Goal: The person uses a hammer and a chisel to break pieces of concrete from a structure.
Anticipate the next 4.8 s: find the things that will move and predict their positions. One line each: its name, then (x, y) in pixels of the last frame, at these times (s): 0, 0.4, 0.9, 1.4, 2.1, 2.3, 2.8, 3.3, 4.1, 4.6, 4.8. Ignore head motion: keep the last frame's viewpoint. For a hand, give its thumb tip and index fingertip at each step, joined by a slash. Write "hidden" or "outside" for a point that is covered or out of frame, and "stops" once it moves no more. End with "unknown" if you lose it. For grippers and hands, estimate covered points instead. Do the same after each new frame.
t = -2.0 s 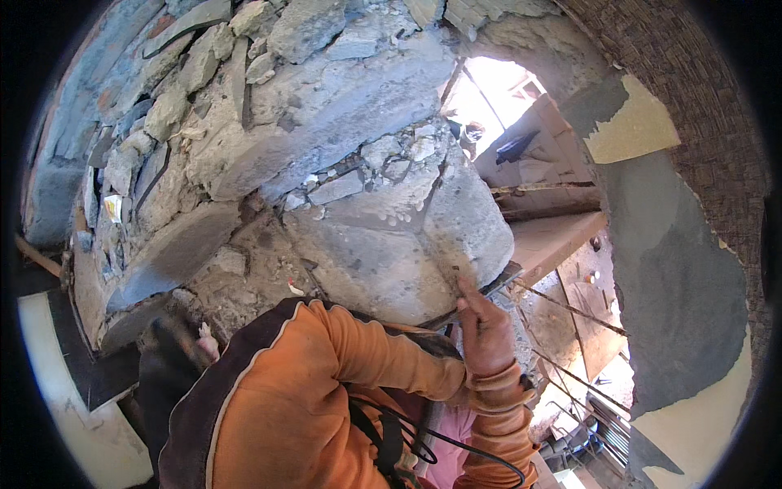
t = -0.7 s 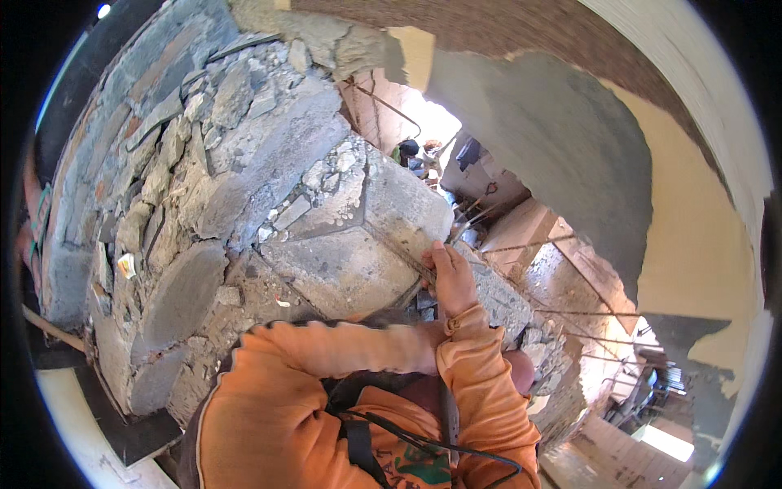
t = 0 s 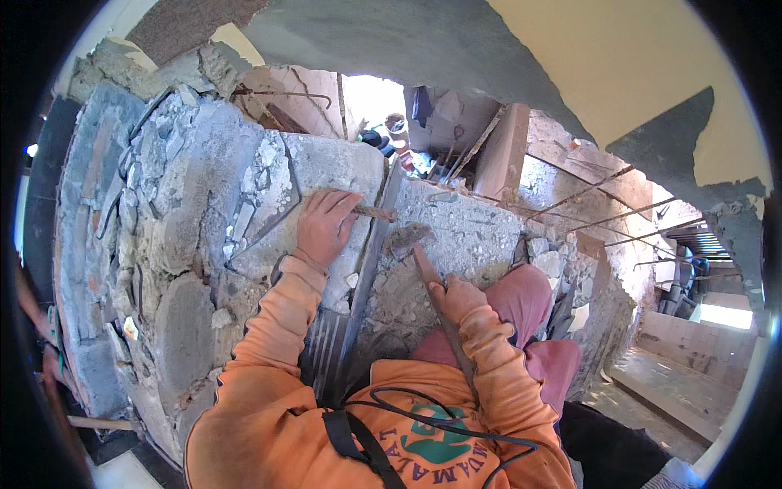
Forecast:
sledgehammer with wooden handle: (437, 291) (463, 299) (439, 301) (441, 291) (419, 283) (442, 282) (442, 293) (456, 273) (415, 270) (412, 261) (446, 270)
steel chisel: (357, 209) (354, 208) (360, 193) (354, 192) (357, 195) (357, 189) (358, 189) (361, 185) (354, 191) stops
left hand: (350, 216)/(359, 197) (354, 214)/(358, 195) (362, 202)/(361, 183) (353, 201)/(353, 184) (363, 203)/(362, 186) (368, 199)/(368, 184) (376, 194)/(375, 177) (371, 196)/(369, 180) (367, 195)/(368, 179) (367, 198)/(368, 185) (370, 199)/(371, 185)
right hand: (436, 285)/(447, 276) (451, 282)/(450, 280) (442, 250)/(438, 254) (434, 245)/(434, 252) (419, 246)/(418, 249) (444, 240)/(442, 244) (448, 253)/(447, 256) (456, 243)/(456, 247) (410, 240)/(412, 244) (408, 235)/(410, 237) (443, 242)/(442, 247)

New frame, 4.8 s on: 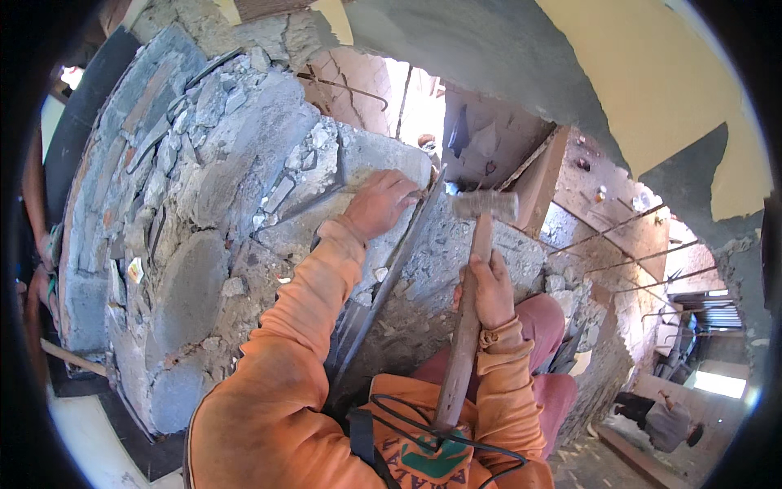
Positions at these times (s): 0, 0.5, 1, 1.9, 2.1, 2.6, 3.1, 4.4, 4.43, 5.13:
sledgehammer with wooden handle: (473, 281) (456, 307) (456, 307) (456, 307) (448, 297) (485, 278) (522, 305) (544, 344) (543, 344) (504, 300)
steel chisel: (401, 193) (399, 200) (396, 198) (394, 196) (390, 197) (394, 183) (378, 206) (375, 213) (372, 209) (380, 204)
left hand: (410, 201)/(413, 189) (416, 206)/(418, 193) (424, 214)/(421, 202) (405, 209)/(411, 187) (401, 208)/(400, 192) (407, 191)/(403, 178) (407, 223)/(409, 209) (409, 239)/(411, 224) (409, 237)/(411, 223) (421, 236)/(424, 210)
right hand: (474, 254)/(471, 260) (454, 238)/(462, 216) (434, 208)/(426, 194) (434, 249)/(448, 225) (437, 305)/(455, 290) (474, 287)/(478, 270) (517, 320)/(524, 296) (538, 352)/(552, 334) (538, 352)/(552, 334) (501, 319)/(518, 285)

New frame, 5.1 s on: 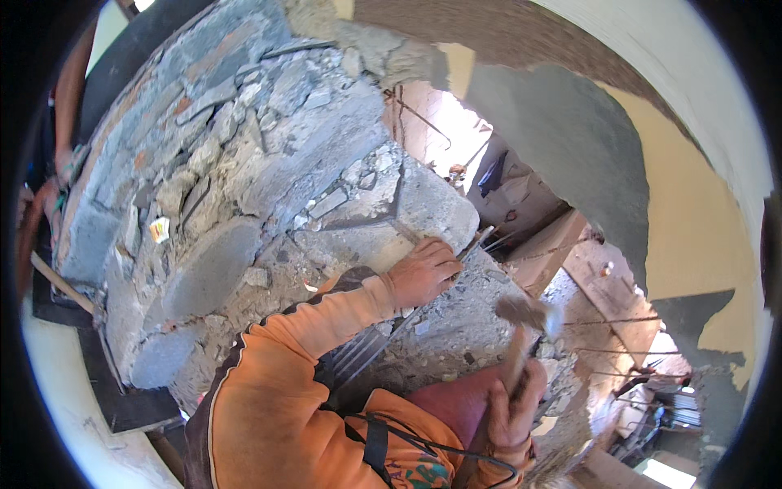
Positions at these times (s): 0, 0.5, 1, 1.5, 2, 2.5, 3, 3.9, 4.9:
sledgehammer with wooden handle: (511, 373) (377, 219) (372, 205) (477, 315) (503, 392) (465, 370) (460, 390) stops
steel chisel: (422, 247) (419, 252) (416, 258) (412, 265) (423, 293) (346, 276) (352, 270) (325, 286) (338, 295)
small triangular dark tile shard: hidden hidden (392, 213) (392, 213) (392, 213) (392, 213) (389, 217) (394, 269) (537, 401)
left hand: (450, 288)/(460, 266) (466, 298)/(474, 270) (464, 298)/(476, 275) (455, 298)/(461, 279) (454, 289)/(463, 276) (321, 205)/(334, 192) (357, 265)/(378, 265) (332, 238)/(349, 233) (335, 226)/(347, 221)
right hand: (500, 385)/(522, 361) (403, 238)/(414, 201) (405, 234)/(413, 193) (479, 342)/(501, 303) (497, 404)/(519, 371) (466, 350)/(466, 349) (406, 227)/(392, 199) (402, 281)/(395, 253) (529, 397)/(538, 386)

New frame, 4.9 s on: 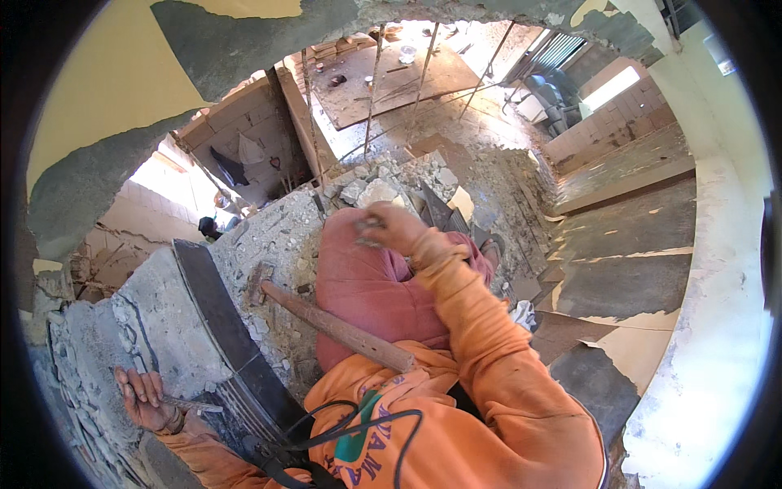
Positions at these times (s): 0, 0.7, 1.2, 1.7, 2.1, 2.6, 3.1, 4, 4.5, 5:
sledgehammer with wooden handle: (324, 322) (311, 306) (328, 293) (252, 263) (230, 316) (242, 285) (230, 292) (229, 296) (239, 285) (218, 296)
steel chisel: (181, 402) (186, 349) (169, 308) (161, 290) (162, 294) (170, 283) (166, 289) stops
left hand: (128, 385)/(125, 376) (226, 342)/(219, 328) (198, 298)/(192, 281) (169, 281)/(160, 269) (168, 288)/(157, 276) (172, 281)/(163, 269) (169, 285)/(162, 274) stops
right hand: (361, 238)/(356, 222) (289, 333)/(274, 296) (299, 301)/(296, 279) (231, 264)/(227, 241) (201, 303)/(201, 288) (206, 265)/(208, 257) (199, 269)/(203, 270) (207, 264)/(212, 271) (207, 260)/(212, 267) (194, 271)/(200, 277)

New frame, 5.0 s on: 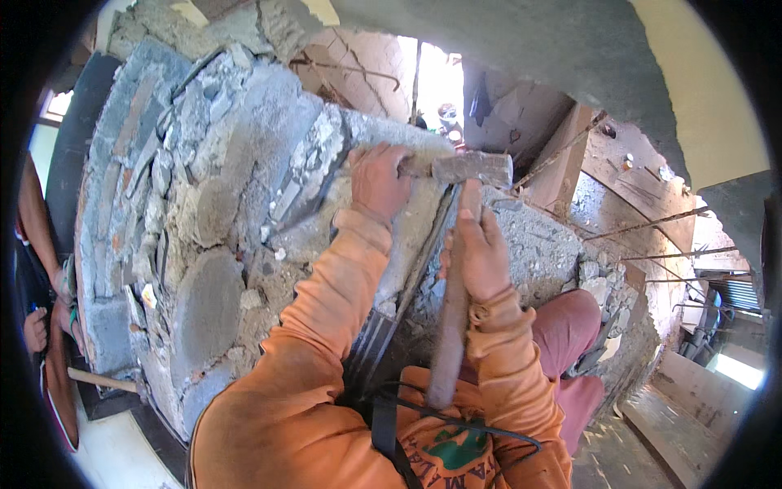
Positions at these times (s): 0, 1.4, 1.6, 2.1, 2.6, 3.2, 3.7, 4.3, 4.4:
sledgehammer with wooden handle: (462, 251) (510, 295) (497, 281) (477, 270) (534, 295) (566, 306) (517, 278) (465, 280) (473, 284)
steel chisel: (397, 167) (387, 177) (392, 173) (403, 166) (374, 175) (392, 170) (395, 180) (399, 182) (407, 183)
left hand: (403, 168)/(412, 153) (403, 174)/(401, 155) (402, 167)/(397, 150) (418, 163)/(406, 143) (418, 157)/(382, 142) (386, 173)/(391, 157) (398, 188)/(399, 169) (408, 190)/(406, 172) (412, 191)/(410, 171)
right hand: (474, 211)/(468, 218) (523, 253)/(521, 255) (512, 234)/(510, 237) (488, 225)/(486, 225) (544, 254)/(542, 255) (575, 270)/(576, 261) (526, 229)/(522, 229) (474, 233)/(465, 238) (481, 232)/(473, 237)

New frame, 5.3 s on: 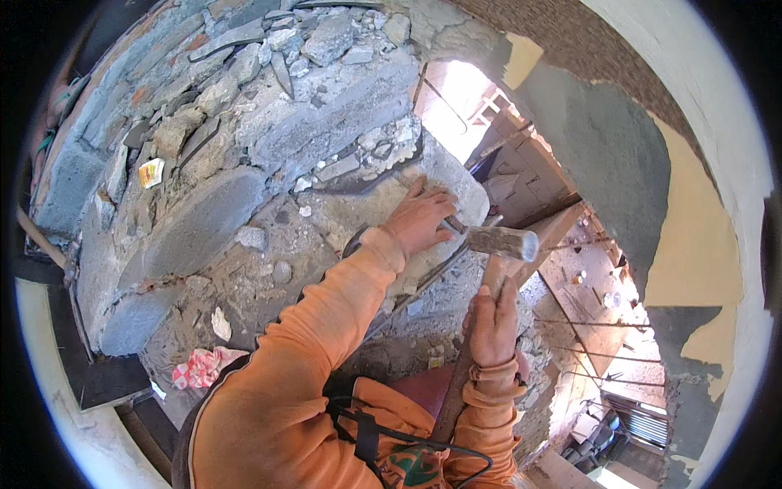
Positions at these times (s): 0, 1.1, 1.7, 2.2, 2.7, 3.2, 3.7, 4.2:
sledgehammer with wooden handle: (483, 312) (540, 417) (534, 423) (547, 423) (476, 290) (451, 280) (469, 319) (480, 405)
steel chisel: (442, 215) (423, 199) (389, 202) (410, 205) (405, 214) (405, 214) (411, 215) (441, 204)
left hand: (450, 235)/(452, 211) (447, 239)/(445, 223) (362, 246)/(373, 241) (406, 245)/(413, 239) (396, 281)/(426, 249) (385, 244)/(399, 198) (402, 254)/(431, 236) (445, 222)/(456, 214)
right hand: (485, 288)/(492, 275) (559, 395)/(557, 389) (559, 406)/(568, 398) (563, 409)/(577, 395) (474, 291)/(493, 256) (443, 264)/(459, 236) (463, 314)/(482, 284) (483, 398)/(496, 380)

